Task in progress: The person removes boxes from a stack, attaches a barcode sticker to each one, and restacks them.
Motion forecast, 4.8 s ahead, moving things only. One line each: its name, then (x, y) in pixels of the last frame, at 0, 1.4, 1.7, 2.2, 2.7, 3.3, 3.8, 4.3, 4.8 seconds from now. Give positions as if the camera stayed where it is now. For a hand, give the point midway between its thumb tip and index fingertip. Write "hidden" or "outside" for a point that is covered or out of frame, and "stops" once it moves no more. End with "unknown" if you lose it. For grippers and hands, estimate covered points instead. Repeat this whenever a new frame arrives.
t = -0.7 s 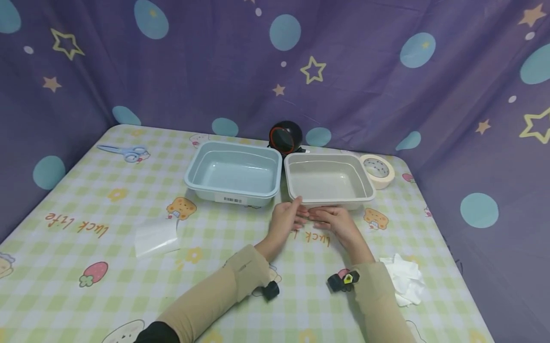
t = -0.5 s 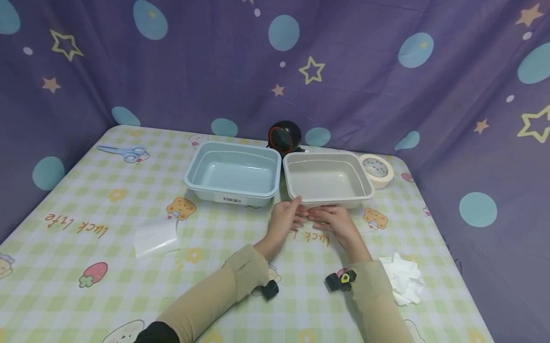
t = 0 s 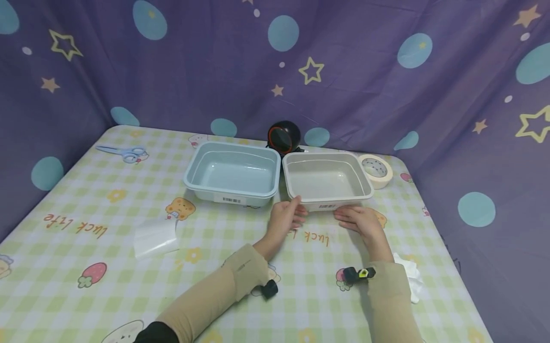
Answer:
beige plastic box: (327, 180) (327, 180) (327, 180) (327, 180) (328, 181) (335, 183) (335, 165) (290, 146) (251, 142)
left hand: (297, 203) (295, 202) (296, 202) (294, 206) (287, 199) (291, 195) (283, 181) (237, 163) (195, 154)
right hand: (331, 209) (336, 213) (335, 211) (367, 197) (368, 184) (374, 189) (379, 174) (339, 156) (299, 155)

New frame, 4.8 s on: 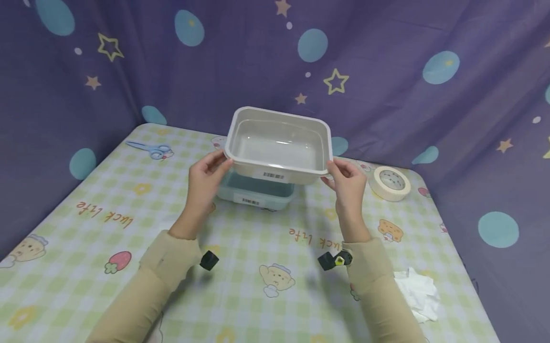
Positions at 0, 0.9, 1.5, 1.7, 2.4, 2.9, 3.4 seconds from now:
beige plastic box: (278, 145) (258, 157) (255, 164) (254, 165) (253, 167) (248, 166) (247, 165)
light blue plastic box: (255, 191) (255, 191) (255, 191) (255, 191) (255, 191) (245, 197) (244, 196)
left hand: (224, 153) (203, 157) (203, 165) (203, 167) (203, 169) (197, 170) (195, 169)
right hand: (323, 160) (297, 171) (292, 179) (291, 180) (289, 179) (284, 177) (283, 177)

